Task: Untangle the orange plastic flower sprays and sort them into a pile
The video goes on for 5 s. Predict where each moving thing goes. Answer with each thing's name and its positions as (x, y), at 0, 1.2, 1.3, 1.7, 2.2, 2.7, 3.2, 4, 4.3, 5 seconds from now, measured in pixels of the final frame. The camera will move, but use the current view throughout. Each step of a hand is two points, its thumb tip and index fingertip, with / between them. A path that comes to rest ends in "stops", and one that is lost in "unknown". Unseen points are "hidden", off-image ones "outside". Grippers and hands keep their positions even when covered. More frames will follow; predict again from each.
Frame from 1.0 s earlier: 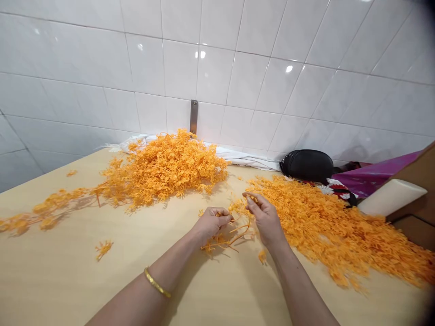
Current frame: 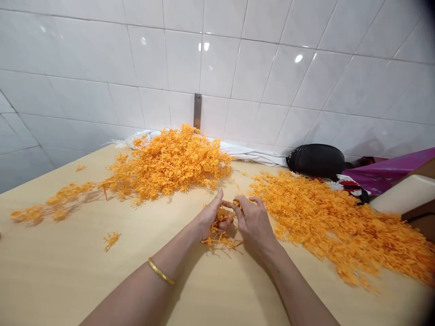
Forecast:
orange plastic flower spray, sparse stem: (220, 234) (235, 242) (235, 241) (235, 238) (236, 238) (235, 243) (235, 234) (219, 211) (207, 182) (220, 240)
left hand: (223, 190)/(232, 207) (235, 216)/(231, 217) (233, 213)/(231, 216) (235, 214)/(230, 217) (232, 210)/(234, 213) (237, 211)/(234, 216) (231, 199)/(228, 210) (211, 185)/(217, 184) (184, 172)/(193, 166) (225, 205)/(226, 208)
right hand: (235, 205)/(232, 207) (235, 204)/(236, 212) (235, 203)/(236, 211) (239, 200)/(242, 212) (235, 203)/(234, 206) (234, 201)/(236, 210) (281, 193)/(299, 186) (245, 202)/(243, 193) outside/(177, 298) (256, 191)/(256, 191)

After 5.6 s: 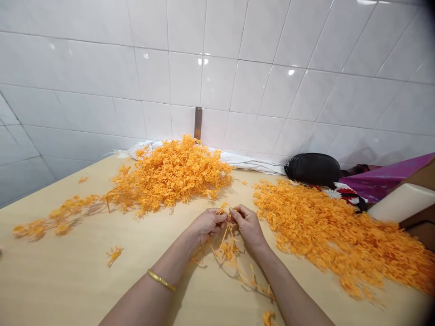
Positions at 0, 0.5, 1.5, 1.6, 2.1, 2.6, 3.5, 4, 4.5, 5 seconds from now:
orange plastic flower spray, sparse stem: (228, 251) (223, 252) (235, 249) (235, 248) (219, 248) (226, 240) (230, 237) (227, 239) (226, 241) (227, 236)
left hand: (230, 217)/(225, 221) (227, 219)/(224, 223) (236, 214)/(233, 224) (235, 214)/(232, 223) (230, 215)/(231, 226) (227, 211)/(228, 222) (228, 210)/(231, 216) (223, 201)/(230, 217) (228, 211)/(231, 215) (228, 210)/(230, 209)

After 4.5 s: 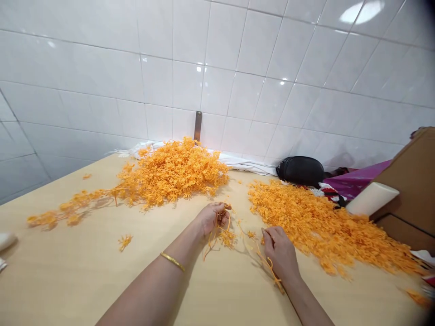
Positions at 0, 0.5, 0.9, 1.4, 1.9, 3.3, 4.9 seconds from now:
orange plastic flower spray, sparse stem: (226, 230) (227, 225) (230, 230) (238, 230) (229, 232) (202, 200) (266, 222)
left hand: (227, 204)/(230, 208) (228, 203)/(229, 202) (227, 207)/(225, 204) (235, 211)/(229, 211) (227, 204)/(223, 204) (206, 191)/(208, 189) (277, 200)/(280, 204)
right hand: (264, 231)/(263, 238) (264, 230)/(264, 239) (264, 230)/(263, 237) (254, 203)/(248, 204) (234, 206)/(234, 211) (256, 205)/(254, 203) unknown

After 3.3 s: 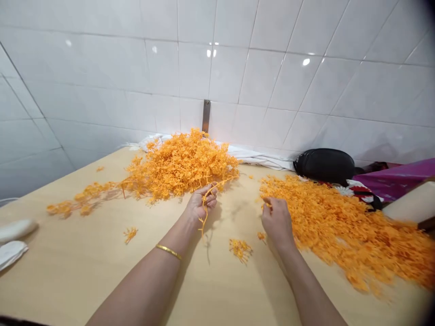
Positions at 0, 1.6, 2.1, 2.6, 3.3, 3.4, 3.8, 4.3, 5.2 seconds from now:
orange plastic flower spray, sparse stem: (207, 197) (279, 226) hidden hidden hidden hidden hidden hidden hidden
orange plastic flower spray, many blossoms: (85, 198) (85, 198) (85, 198) (85, 198) (85, 198) (85, 198) (85, 198) (85, 198) (88, 185)
left hand: (212, 187)/(214, 186) (294, 202)/(297, 207) unknown

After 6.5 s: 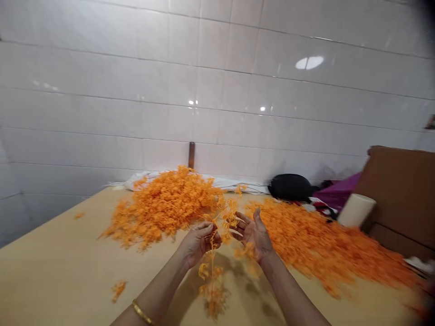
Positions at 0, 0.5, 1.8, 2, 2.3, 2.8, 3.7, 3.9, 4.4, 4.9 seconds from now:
orange plastic flower spray, many blossoms: (219, 249) (235, 283) (225, 286) (225, 286) (227, 289) (233, 287) (216, 291) stops
left hand: (215, 226)/(214, 228) (238, 235)/(231, 234) (221, 243)/(215, 244) (222, 247)/(216, 247) (224, 248)/(217, 249) (228, 253)/(224, 252) (222, 246)/(219, 247) stops
right hand: (253, 211)/(237, 216) (241, 226)/(244, 235) (234, 234)/(235, 240) (249, 224)/(252, 232) (254, 224)/(254, 220) (237, 231)/(237, 236) (251, 228)/(251, 223) (242, 227)/(239, 229) (254, 223)/(258, 231) (263, 225)/(264, 223)

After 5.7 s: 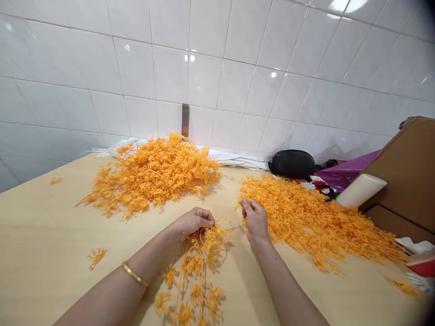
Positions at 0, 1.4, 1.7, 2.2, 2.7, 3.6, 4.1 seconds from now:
orange plastic flower spray, many blossoms: (195, 270) (197, 271) (200, 268) (203, 267) (196, 286) (207, 270) (208, 261)
left hand: (217, 224)/(214, 226) (213, 218)/(209, 222) (211, 214)/(211, 214) (218, 222)/(222, 220) (220, 223)/(218, 226) (213, 208)/(209, 211) (215, 212)/(209, 212)

